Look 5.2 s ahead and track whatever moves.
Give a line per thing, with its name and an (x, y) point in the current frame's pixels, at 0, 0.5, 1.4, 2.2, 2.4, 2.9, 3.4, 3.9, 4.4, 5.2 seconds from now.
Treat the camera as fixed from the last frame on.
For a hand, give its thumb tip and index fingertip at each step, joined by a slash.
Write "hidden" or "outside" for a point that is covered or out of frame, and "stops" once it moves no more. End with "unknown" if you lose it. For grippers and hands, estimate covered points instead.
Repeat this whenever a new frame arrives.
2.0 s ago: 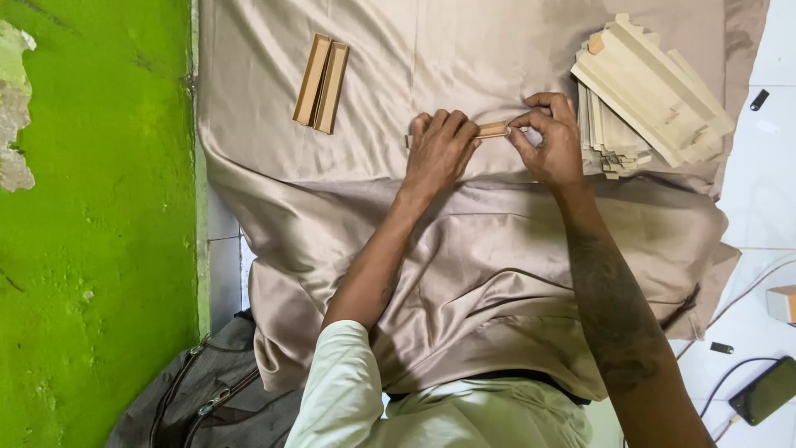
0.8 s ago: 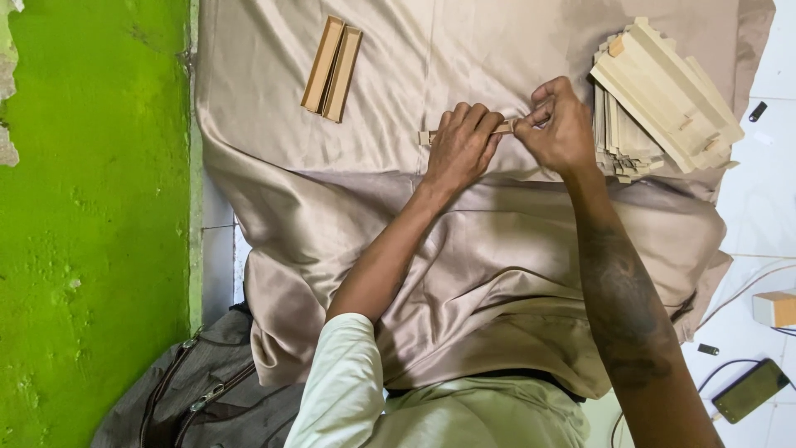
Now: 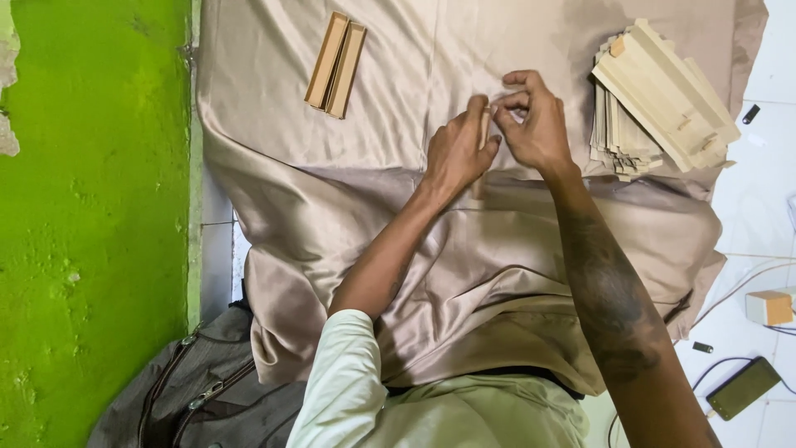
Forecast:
narrow brown cardboard box: (481, 149) (477, 119) (496, 111) (484, 124) (483, 125) (476, 129) (480, 127) (479, 130) (469, 123) (464, 120)
left hand: (493, 140)/(482, 110) (482, 105)/(448, 91) (502, 141)/(493, 95) (497, 130)/(490, 117) (498, 131)/(491, 117) (496, 135)/(489, 116) (496, 135)/(488, 116) (500, 136)/(491, 122) (485, 136)/(481, 115) (435, 131)/(432, 111)
right hand: (498, 109)/(503, 82) (499, 149)/(494, 123) (522, 132)/(525, 113) (544, 119)/(550, 94) (537, 117)/(537, 119) (516, 115)/(527, 99) (518, 120)/(529, 98) (516, 123)/(522, 105) (497, 129)/(497, 110) (492, 124)/(495, 113)

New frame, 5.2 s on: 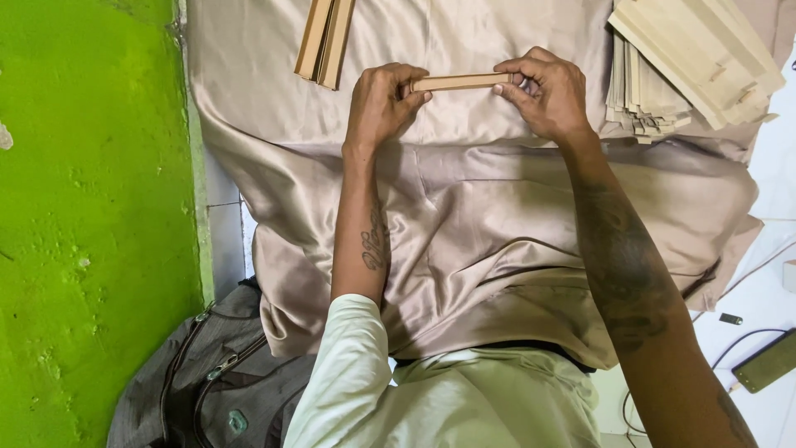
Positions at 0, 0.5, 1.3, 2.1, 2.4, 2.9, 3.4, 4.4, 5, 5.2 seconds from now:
narrow brown cardboard box: (461, 82) (462, 86) (466, 88) (456, 67) (334, 40) stops
cream and brown cardboard box blank: (693, 50) (693, 50) (693, 50) (693, 50) (693, 50) (693, 50) (697, 42) (489, 72) (495, 72) (498, 68)
left hand: (432, 96)/(428, 74) (444, 98)/(425, 64) (447, 86)/(445, 85) (415, 82)/(418, 72) (332, 67)/(319, 65) (411, 63)/(402, 50) (445, 70)/(443, 68) (444, 92)/(473, 61) (439, 97)/(440, 86) (441, 95)/(454, 78)
right hand: (494, 85)/(497, 71) (492, 87)/(495, 73) (487, 91)/(488, 72) (494, 90)/(509, 43) (492, 93)/(506, 57) (503, 85)/(508, 62) (656, 61)/(690, 28) (493, 104)/(486, 77) (499, 104)/(511, 87) (506, 96)/(509, 86)

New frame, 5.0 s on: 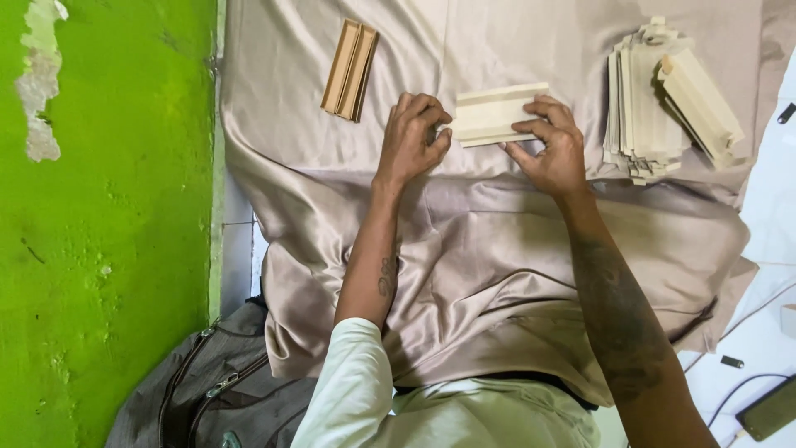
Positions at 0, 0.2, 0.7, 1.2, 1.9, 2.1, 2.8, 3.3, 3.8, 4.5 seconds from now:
left hand: (448, 133)/(449, 124) (450, 132)/(462, 118) (469, 125)/(466, 124) (482, 136)/(476, 131) (483, 131)/(478, 123) (482, 124)/(476, 119) (473, 112)/(464, 116) (470, 116)/(459, 100) (465, 119)/(438, 76) (472, 119)/(475, 113)
right hand: (503, 142)/(514, 128) (510, 135)/(513, 127) (521, 117)/(515, 113) (517, 134)/(506, 126) (512, 133)/(521, 109) (522, 122)/(528, 112) (525, 113)/(540, 115) (524, 116)/(544, 101) (519, 116)/(535, 94) (530, 125)/(529, 118)

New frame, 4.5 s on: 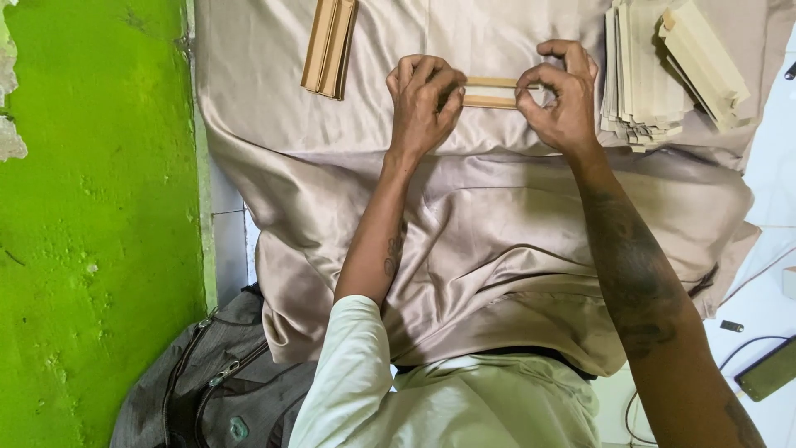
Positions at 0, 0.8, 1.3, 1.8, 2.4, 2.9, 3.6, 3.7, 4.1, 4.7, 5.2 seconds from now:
cream and brown cardboard box blank: (491, 92) (488, 102) (488, 104) (485, 101) (484, 101) (479, 100) (474, 101) (474, 101) (471, 104) stops
left hand: (461, 91)/(463, 83) (457, 98)/(466, 94) (446, 104)/(456, 96) (432, 97)/(450, 99) (453, 97)/(450, 87) (446, 99)/(456, 99) (469, 109)/(459, 102) (457, 101)/(457, 98) (444, 104)/(451, 104) (449, 111)/(457, 112) (444, 123)/(451, 124)
right hand: (522, 93)/(522, 86) (515, 95)/(516, 93) (532, 95)/(524, 85) (534, 92)/(522, 80) (516, 98)/(519, 82) (499, 101)/(506, 98) (498, 103)/(490, 91) (496, 109)/(491, 92) (489, 115)/(488, 103) (487, 103)/(485, 95) (499, 110)/(487, 101)

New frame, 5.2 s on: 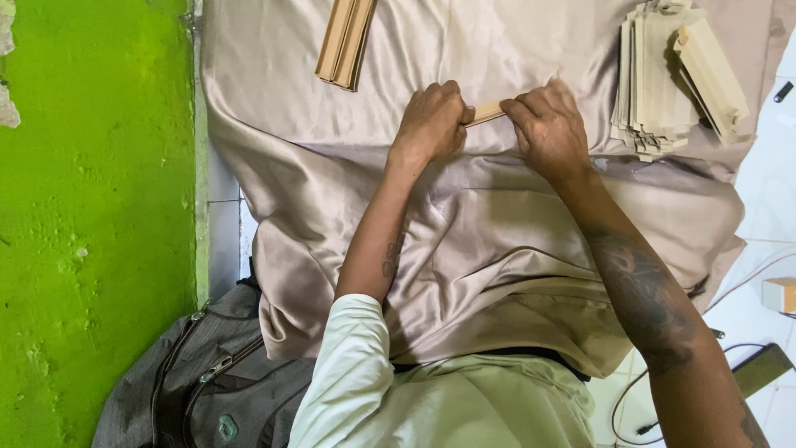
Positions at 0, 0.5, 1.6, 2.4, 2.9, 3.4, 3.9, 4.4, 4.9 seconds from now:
cream and brown cardboard box blank: (485, 111) (485, 111) (469, 91) (457, 102) stops
left hand: (458, 124)/(464, 125) (456, 106)/(470, 94) (450, 116)/(452, 105) (489, 109)/(482, 104) (495, 116)/(488, 110) (496, 111)/(507, 98) (499, 109)/(506, 96) stops
right hand: (514, 114)/(503, 104) (511, 113)/(515, 89) (510, 100)/(528, 92) (506, 99)/(516, 97) (502, 104)/(514, 98) (509, 110)/(508, 106) (514, 105)/(522, 105) (508, 106)/(513, 105) (506, 104)/(524, 77)

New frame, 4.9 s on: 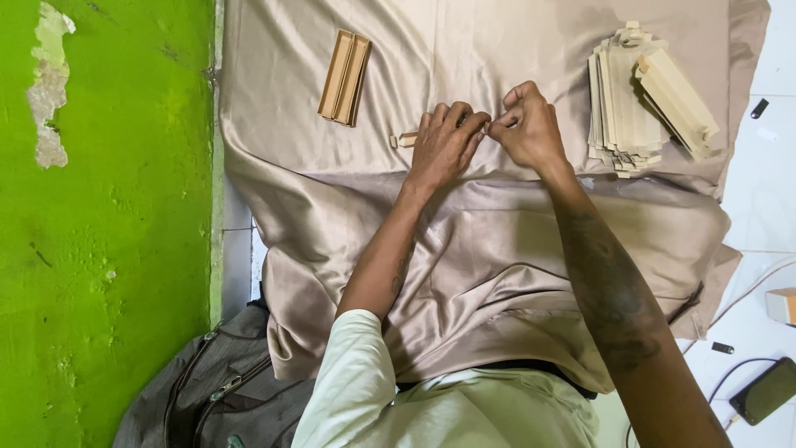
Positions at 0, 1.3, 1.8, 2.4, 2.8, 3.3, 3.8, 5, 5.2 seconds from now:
cream and brown cardboard box blank: (443, 134) (457, 157) (470, 133) (471, 129) (469, 130) (464, 132) (463, 134) (470, 129) (470, 132)
left hand: (481, 134)/(487, 120) (456, 126)/(448, 105) (484, 147)/(471, 107) (482, 138)/(474, 125) (482, 139)/(477, 125) (485, 138)/(469, 126) (486, 137)/(470, 132) (438, 146)/(440, 127) (438, 143)/(440, 134)
right hand: (490, 131)/(504, 107) (476, 122)/(466, 109) (494, 141)/(489, 130) (512, 127)/(510, 123) (517, 129)/(519, 101) (499, 120)/(522, 91) (501, 126)/(495, 98) (499, 139)/(494, 118) (496, 138)/(494, 120)

